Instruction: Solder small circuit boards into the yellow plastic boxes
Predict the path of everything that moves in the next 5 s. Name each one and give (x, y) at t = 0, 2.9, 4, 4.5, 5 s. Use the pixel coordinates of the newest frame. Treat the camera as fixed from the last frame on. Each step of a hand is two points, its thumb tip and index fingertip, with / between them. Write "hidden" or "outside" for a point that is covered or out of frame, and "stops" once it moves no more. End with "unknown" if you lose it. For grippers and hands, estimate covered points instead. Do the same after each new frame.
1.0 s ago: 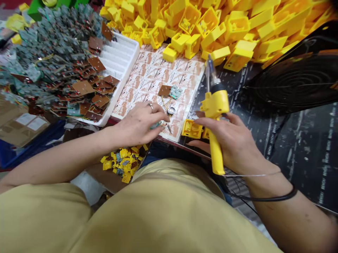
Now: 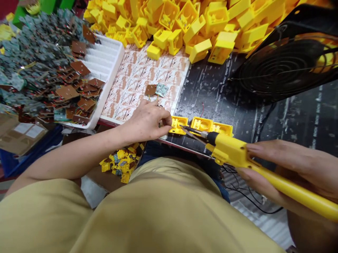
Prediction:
yellow soldering gun: (230, 151) (218, 144) hidden (226, 110) (217, 107)
yellow plastic box: (201, 126) (201, 126) (201, 126) (201, 126) (192, 123)
yellow plastic box: (222, 130) (222, 130) (222, 130) (216, 133) hidden
small circuit board with wires: (157, 90) (157, 90) (157, 90) (158, 91) (165, 102)
left hand: (167, 126)/(166, 128) (171, 118)/(170, 122) (169, 116)/(167, 119) (159, 87)/(160, 85) (162, 130)/(166, 137)
right hand: (238, 168)/(240, 150) (225, 159)/(229, 162) unknown

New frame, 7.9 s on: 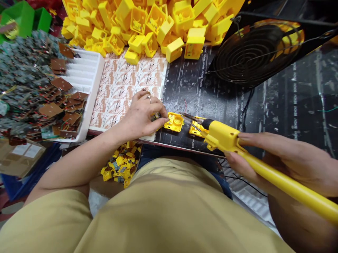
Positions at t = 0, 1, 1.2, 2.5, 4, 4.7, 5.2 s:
yellow soldering gun: hidden (218, 146) (213, 148) hidden hidden (202, 138) (222, 134)
small circuit board with wires: (156, 116) hidden hidden (138, 113) hidden hidden hidden
left hand: (166, 118)/(164, 121) (164, 124)/(162, 125) (164, 123)/(163, 125) (153, 93)/(153, 96) (163, 110)/(164, 111) (160, 114)/(162, 116) (159, 113)/(163, 116)

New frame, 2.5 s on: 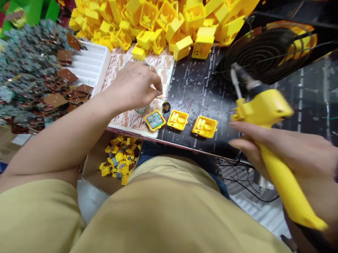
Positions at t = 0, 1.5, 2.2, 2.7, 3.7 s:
yellow soldering gun: hidden hidden (206, 137) (226, 133) hidden
yellow plastic box: (177, 120) (177, 120) (177, 120) (177, 120) (178, 112)
left hand: (158, 90)/(157, 93) (167, 107)/(167, 109) (164, 111)/(165, 114) (163, 110)/(166, 114) (169, 105)/(170, 106)

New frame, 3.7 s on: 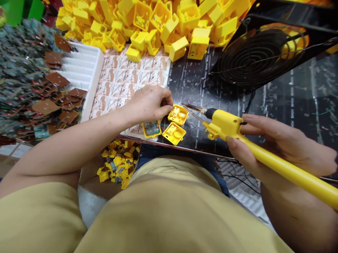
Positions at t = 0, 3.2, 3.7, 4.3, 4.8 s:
yellow soldering gun: hidden (302, 120) (258, 112) (215, 103) (166, 108)
yellow plastic box: hidden hidden hidden (125, 111) (132, 116)
yellow plastic box: hidden hidden hidden (162, 92) (145, 104)
yellow plastic box: hidden hidden (182, 57) (171, 80) (171, 80)
yellow plastic box: hidden hidden (146, 80) (114, 88) (114, 88)
left hand: (168, 107)/(169, 107) (193, 56)/(197, 40) (171, 76)/(179, 58) (158, 110)/(162, 109) (140, 122)/(136, 108)

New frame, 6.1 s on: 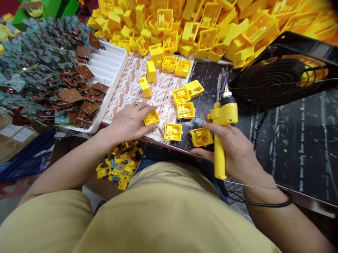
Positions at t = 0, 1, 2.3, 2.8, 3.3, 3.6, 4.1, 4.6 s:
yellow soldering gun: (224, 117) (236, 114) (237, 114) (233, 114) (239, 113) (211, 114) (177, 109) (182, 107)
yellow plastic box: (201, 137) (194, 139) stops
yellow plastic box: (152, 117) (162, 126) (162, 126) (162, 126) (162, 126) (162, 126) (167, 129) (167, 126)
yellow plastic box: (151, 71) (153, 68) (179, 86) stops
bunch of wired circuit boards: hidden hidden (66, 47) (123, 69) (146, 93) (150, 96) (142, 95) (146, 86)
left hand: (154, 127)/(154, 108) (159, 66)/(154, 54) (75, 41)/(65, 52) (123, 45)/(123, 43) (146, 82)/(147, 83) (153, 97)/(152, 96) (152, 112)/(145, 109) (157, 60)/(157, 59)
right hand: (195, 147)/(203, 127) (202, 138)/(211, 122) (206, 131)/(213, 117) (207, 129)/(209, 121) (199, 135)/(207, 125) (182, 139)/(187, 126) (167, 132)/(161, 121) (167, 134)/(165, 119)

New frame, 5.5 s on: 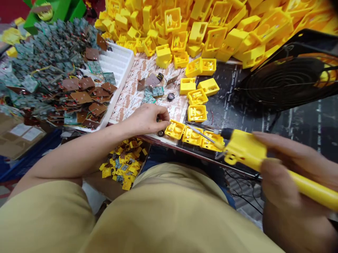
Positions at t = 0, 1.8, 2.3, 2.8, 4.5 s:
yellow soldering gun: (246, 150) hidden hidden (212, 151) (272, 125)
left hand: (164, 123)/(165, 124) (166, 116)/(165, 118) (164, 125)/(163, 130) (164, 128)/(162, 131) unknown

